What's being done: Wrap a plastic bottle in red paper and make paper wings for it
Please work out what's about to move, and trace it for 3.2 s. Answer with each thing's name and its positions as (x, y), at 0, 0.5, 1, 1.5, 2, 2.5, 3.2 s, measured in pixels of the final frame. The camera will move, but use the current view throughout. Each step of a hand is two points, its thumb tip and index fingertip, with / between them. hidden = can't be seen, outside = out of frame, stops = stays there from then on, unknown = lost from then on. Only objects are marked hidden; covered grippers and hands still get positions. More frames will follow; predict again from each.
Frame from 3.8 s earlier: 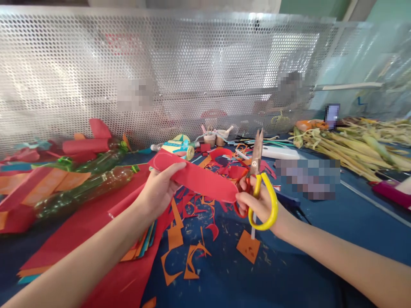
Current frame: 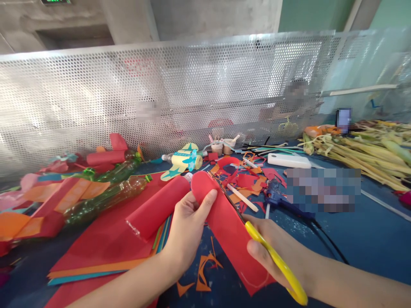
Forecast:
red paper strip with rounded ends: (230, 231) (229, 230) (229, 227) (213, 200) (221, 236) (233, 243) (227, 240)
yellow-handled scissors: (250, 229) (250, 227) (255, 210) (259, 197) (256, 197) (262, 193) (257, 220)
left hand: (217, 190)/(220, 186) (215, 188)/(219, 185) (216, 188)/(218, 196) (199, 176)/(196, 171) (240, 221)/(244, 212) (233, 206)/(230, 192) (222, 188)/(227, 191)

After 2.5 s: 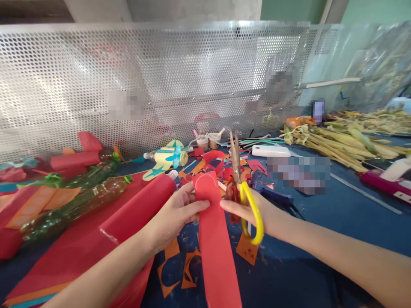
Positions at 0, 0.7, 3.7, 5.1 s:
red paper strip with rounded ends: (215, 240) (208, 237) (215, 229) (190, 243)
yellow-handled scissors: (243, 187) (237, 214) (238, 215) (237, 220)
left hand: (215, 202)/(213, 188) (202, 185)/(208, 188) (205, 187)/(210, 187) (207, 192)/(207, 206)
right hand: (216, 203)/(232, 204) (225, 221)/(219, 242) (225, 224)/(246, 241) (234, 240)/(204, 222)

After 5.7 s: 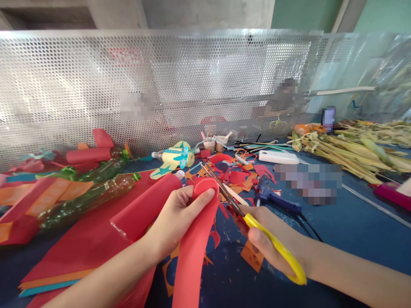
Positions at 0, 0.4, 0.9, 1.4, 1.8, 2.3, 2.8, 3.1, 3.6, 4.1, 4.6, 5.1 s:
red paper strip with rounded ends: (194, 241) (189, 239) (175, 222) (159, 233) (154, 239) (155, 239) (155, 240) (156, 241) (157, 241) (156, 241) (154, 241) (170, 240)
yellow-handled scissors: (249, 220) (249, 218) (248, 217) (246, 222) (244, 224) (244, 224) (243, 224) (244, 224) (244, 224) (245, 223) (245, 224) (242, 225)
left hand: (217, 192)/(215, 207) (216, 189)/(214, 201) (207, 186)/(205, 198) (204, 193)/(200, 205) (207, 197)/(201, 214) (207, 198)/(200, 214) (208, 200)/(199, 215) (210, 200)/(201, 216) (209, 201)/(202, 216) (209, 203)/(201, 217) (206, 203)/(195, 222) (197, 209)/(181, 217)
right hand: (246, 232)/(243, 237) (244, 231)/(253, 238) (240, 227)/(253, 233) (242, 241)/(249, 237) (237, 248)/(240, 236) (238, 247)/(240, 237) (238, 251)/(239, 237) (239, 248)/(237, 236) (240, 249)/(239, 236) (237, 248)/(243, 238) (237, 249)/(252, 239) (232, 241)/(253, 238)

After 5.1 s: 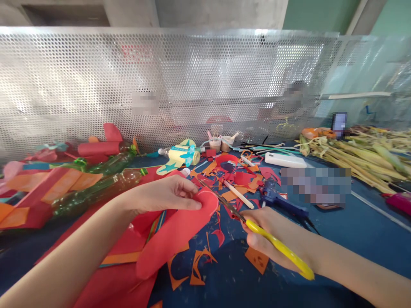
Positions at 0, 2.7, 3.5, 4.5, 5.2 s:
red paper strip with rounded ends: (177, 234) (177, 193) (186, 184) (185, 182) (185, 180)
left hand: (204, 206)/(189, 213) (219, 190)/(224, 208) (214, 185)/(217, 195) (211, 184)/(214, 192) (207, 182)/(205, 186)

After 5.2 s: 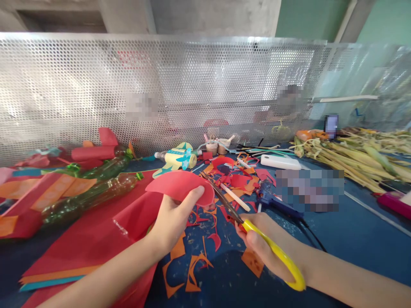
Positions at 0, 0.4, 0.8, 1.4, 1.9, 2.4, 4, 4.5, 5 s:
red paper strip with rounded ends: (180, 184) (182, 181) (183, 180) (181, 178) (186, 184) (207, 192) (225, 222) (225, 222) (228, 223)
yellow-handled scissors: (248, 225) (247, 225) (247, 225) (244, 221) (253, 201) (258, 185) (248, 212) stops
left hand: (202, 186)/(200, 190) (203, 183)/(205, 188) (203, 183)/(206, 193) (203, 182)/(206, 195) (224, 202)/(222, 200) (180, 169)/(211, 181) (211, 183)/(212, 190) (210, 183)/(211, 190) (211, 183)/(213, 186)
right hand: (244, 233)/(250, 244) (241, 233)/(251, 242) (239, 234)/(253, 240) (231, 232)/(255, 237) (227, 219)/(244, 218) (242, 202)/(245, 196) (241, 219)/(247, 236) unknown

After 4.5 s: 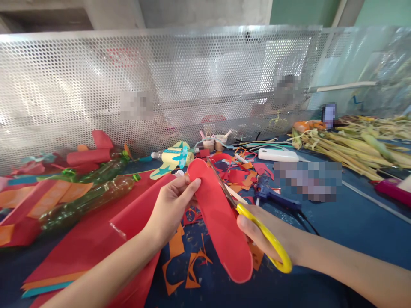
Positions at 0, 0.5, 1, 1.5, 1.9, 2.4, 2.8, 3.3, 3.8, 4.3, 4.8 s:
red paper strip with rounded ends: (220, 220) (224, 220) (223, 219) (219, 219) (214, 223) (217, 227) (217, 204) (221, 205) (225, 213) (228, 205) (228, 201)
yellow-handled scissors: (241, 208) (241, 208) (240, 207) (243, 191) (226, 201) (231, 228) stops
left hand: (204, 181)/(206, 189) (205, 181)/(208, 184) (205, 181)/(204, 190) (205, 182)/(205, 190) (206, 185)/(208, 188) (211, 191)/(211, 197) (215, 196)/(216, 198) (221, 203)/(223, 208) (223, 205)/(222, 218) (230, 224)/(231, 213) (228, 219)/(227, 218)

